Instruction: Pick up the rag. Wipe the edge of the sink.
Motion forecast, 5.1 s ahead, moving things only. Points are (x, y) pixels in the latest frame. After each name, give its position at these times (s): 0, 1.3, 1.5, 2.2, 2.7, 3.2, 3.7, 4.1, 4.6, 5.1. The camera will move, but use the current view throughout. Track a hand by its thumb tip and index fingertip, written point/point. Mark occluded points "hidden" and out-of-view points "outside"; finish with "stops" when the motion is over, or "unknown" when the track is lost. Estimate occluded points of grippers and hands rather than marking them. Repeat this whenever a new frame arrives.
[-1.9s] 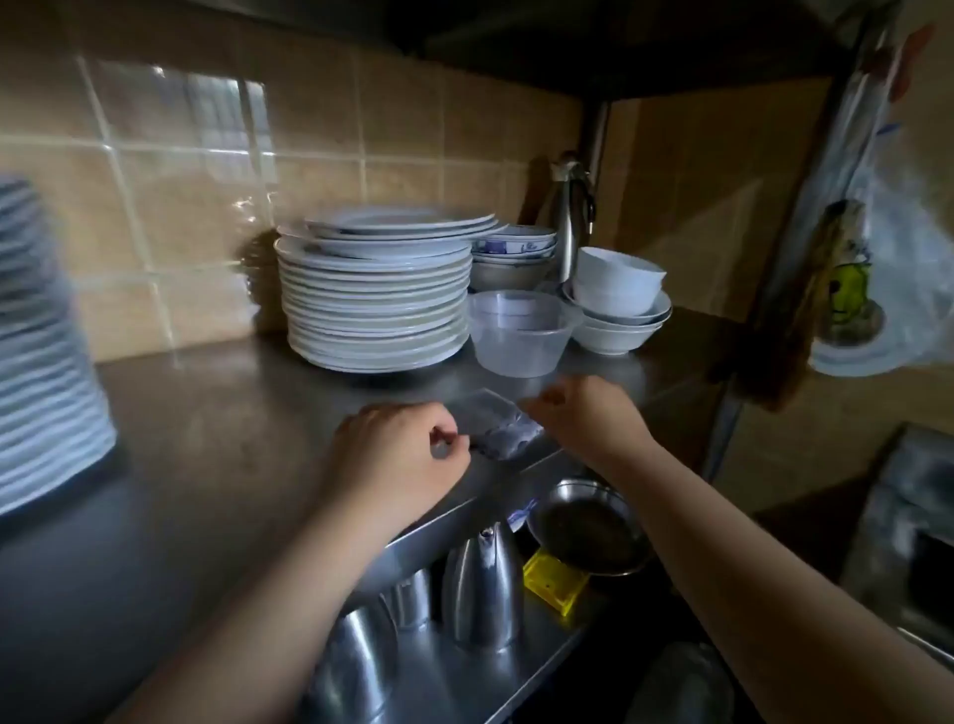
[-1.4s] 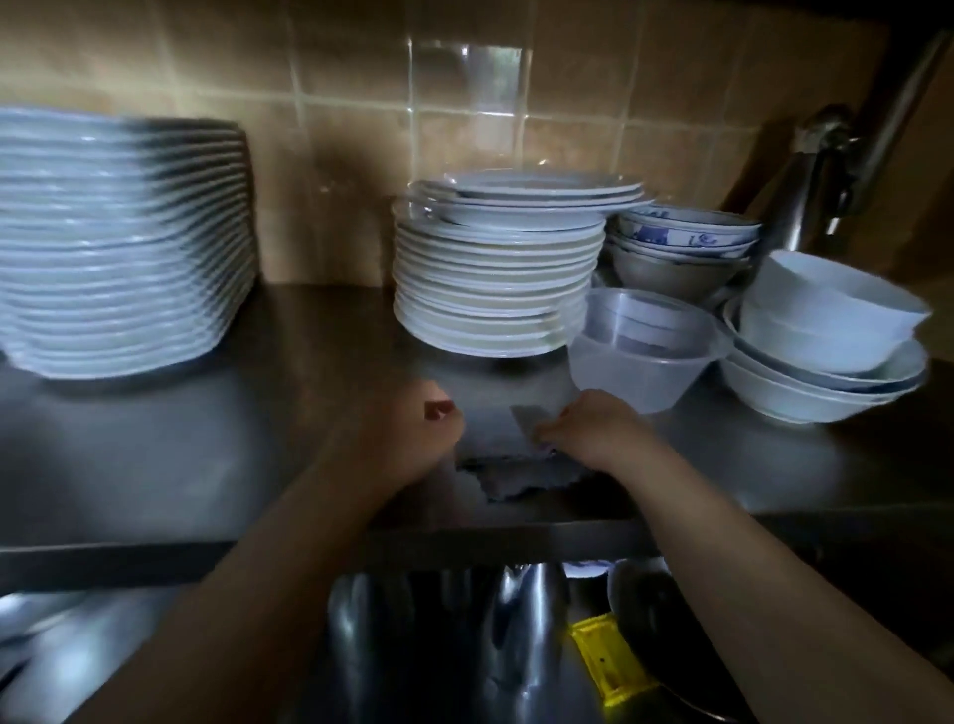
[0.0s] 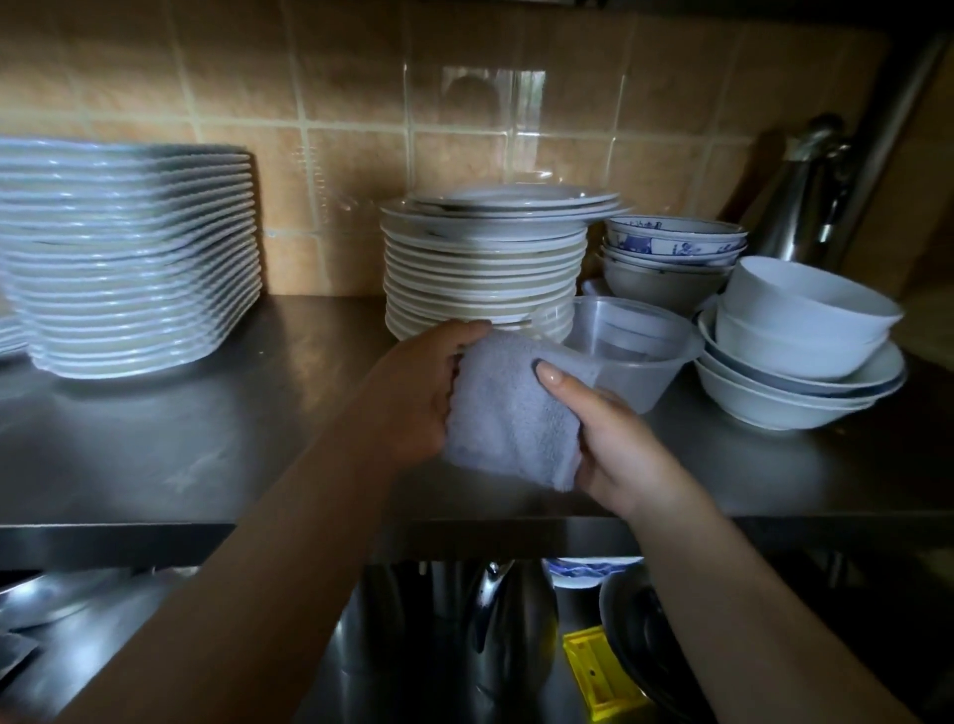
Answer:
grey cloth rag: (516, 409) hidden hidden hidden hidden outside outside outside outside outside

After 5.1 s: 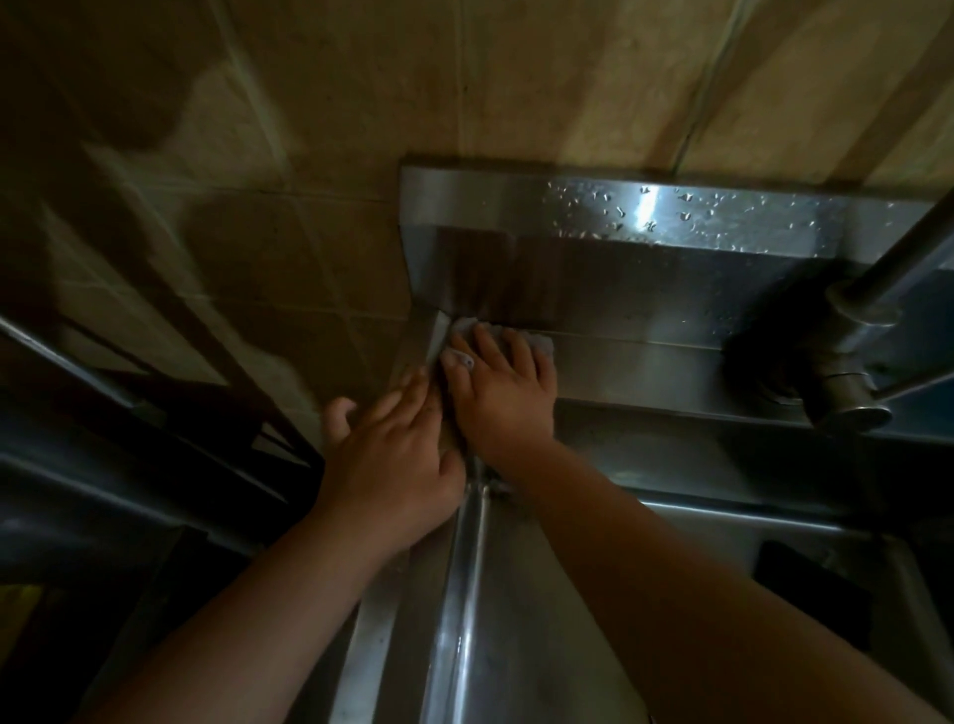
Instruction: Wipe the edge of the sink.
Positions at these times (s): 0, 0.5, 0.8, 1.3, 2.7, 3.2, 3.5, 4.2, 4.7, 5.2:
grey cloth rag: (501, 351) (483, 372) (448, 469) (416, 559) outside outside outside outside outside hidden
left hand: (457, 427)/(444, 357) (433, 410)/(428, 353) (362, 562)/(356, 465) (323, 618)/(315, 520) outside outside outside outside outside outside
right hand: (443, 356)/(447, 323) (432, 401)/(425, 353) (417, 492)/(407, 432) (376, 608)/(382, 510) outside outside outside outside outside unknown

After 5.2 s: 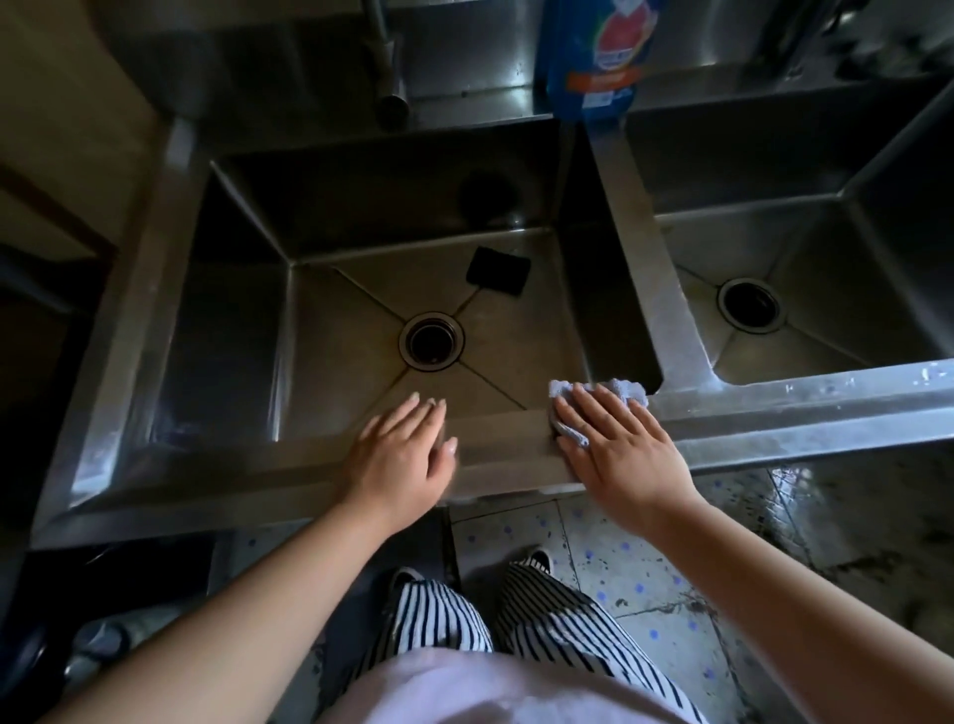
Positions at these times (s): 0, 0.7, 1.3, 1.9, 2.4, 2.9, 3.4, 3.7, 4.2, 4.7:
grey cloth rag: (596, 408) (653, 405) (657, 292) (629, 229) (622, 193) (612, 179) (607, 174) (534, 218) (522, 48) (448, 128)
left hand: (454, 434)/(443, 391) (559, 410)/(554, 364) (568, 303)/(564, 262) (559, 234)/(548, 205) (576, 184)/(567, 162) (565, 172)/(561, 154) (525, 164)/(517, 148) (478, 164)/(469, 147) (420, 154)/(395, 128) (403, 175)/(367, 130)
right hand: (560, 431)/(556, 382) (633, 411)/(625, 416) (616, 303)/(634, 266) (612, 241)/(615, 208) (600, 203)/(609, 166) (596, 190)/(596, 159) (594, 188)/(592, 155) (545, 172)/(540, 185) (509, 29)/(532, 7) (438, 123)/(430, 126)

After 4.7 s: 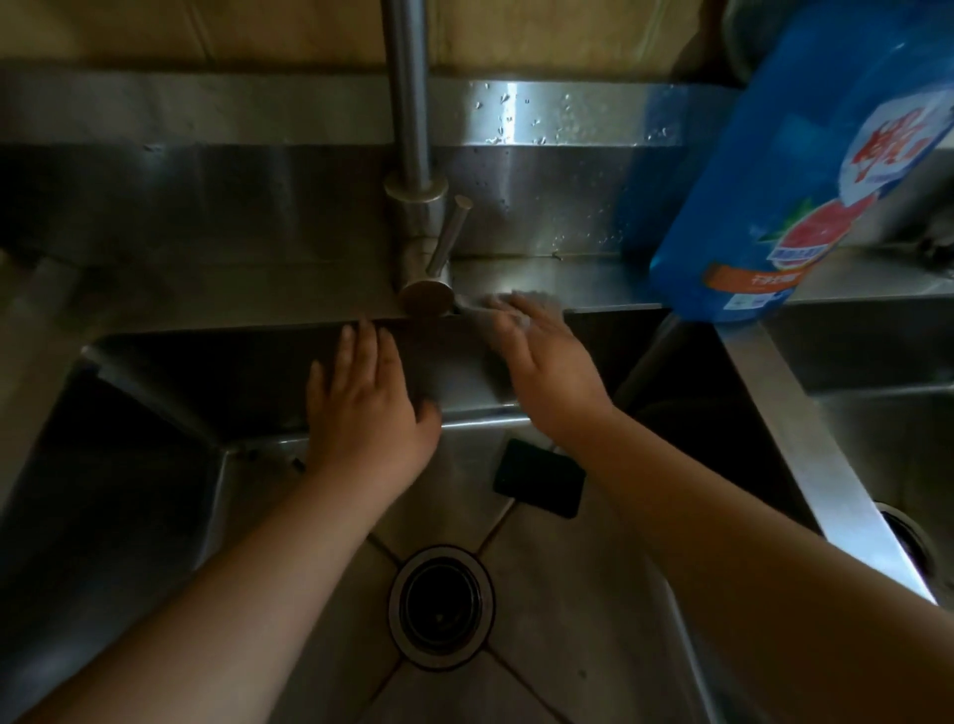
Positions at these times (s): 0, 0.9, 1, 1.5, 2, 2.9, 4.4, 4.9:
grey cloth rag: (510, 318) (438, 516) (411, 523) (113, 523) (107, 466) (185, 450) (140, 546) (189, 517)
left hand: (428, 382)/(376, 308) (375, 477)/(379, 464) (321, 512)/(315, 488) outside outside outside/(9, 395) outside outside
right hand: (498, 315)/(476, 306) (485, 456)/(422, 474) (447, 463)/(399, 483) (86, 475)/(78, 505) (50, 470)/(107, 452) (169, 438)/(171, 440) (95, 551)/(133, 517) (164, 518)/(166, 512)

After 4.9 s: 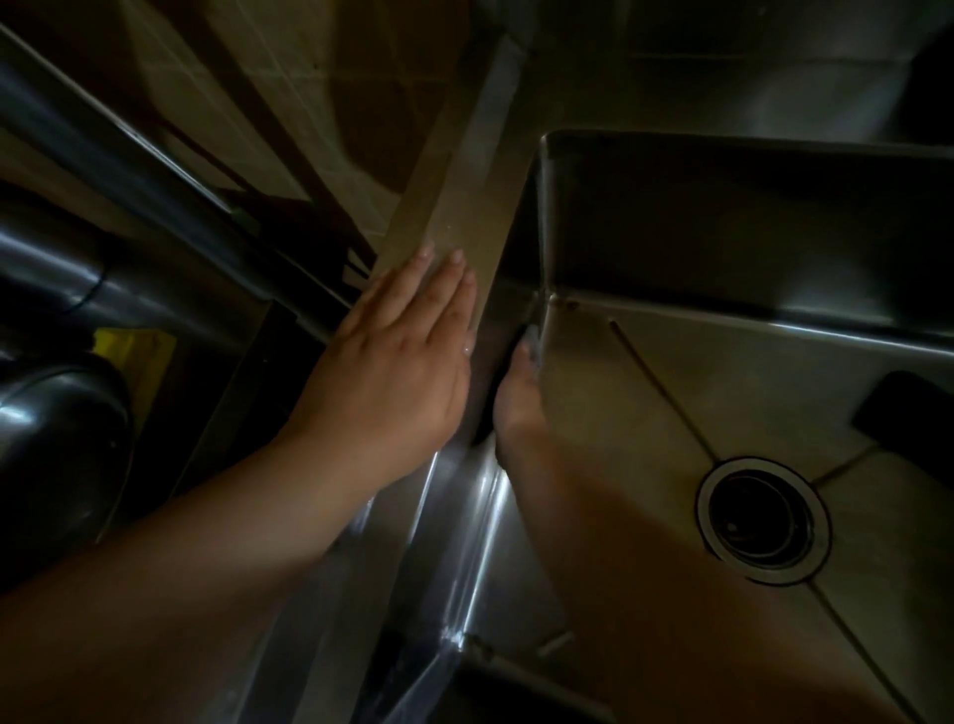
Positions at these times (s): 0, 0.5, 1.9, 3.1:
grey cloth rag: (529, 346) (489, 446) (505, 438) (422, 639)
left hand: (464, 335)/(457, 271) (464, 330)/(465, 263) (434, 413)/(432, 335) (367, 603)/(353, 514)
right hand: (519, 339)/(504, 336) (472, 435)/(444, 441) (482, 433)/(480, 434) (416, 588)/(370, 593)

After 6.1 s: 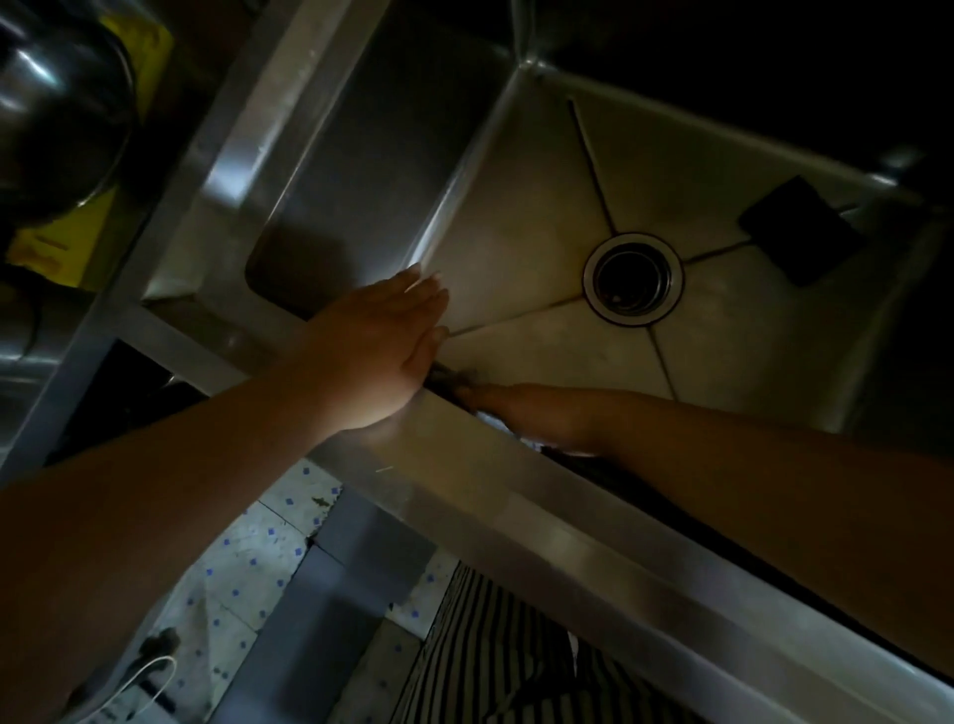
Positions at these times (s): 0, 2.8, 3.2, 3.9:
grey cloth rag: (484, 413) (658, 490) (742, 534) (789, 451)
left hand: (442, 326)/(450, 278) (652, 424)/(646, 371) (646, 427)/(639, 370) (668, 398)/(661, 355)
right hand: (465, 383)/(461, 425) (629, 471)/(634, 469) (690, 511)/(693, 506) (842, 381)/(766, 412)

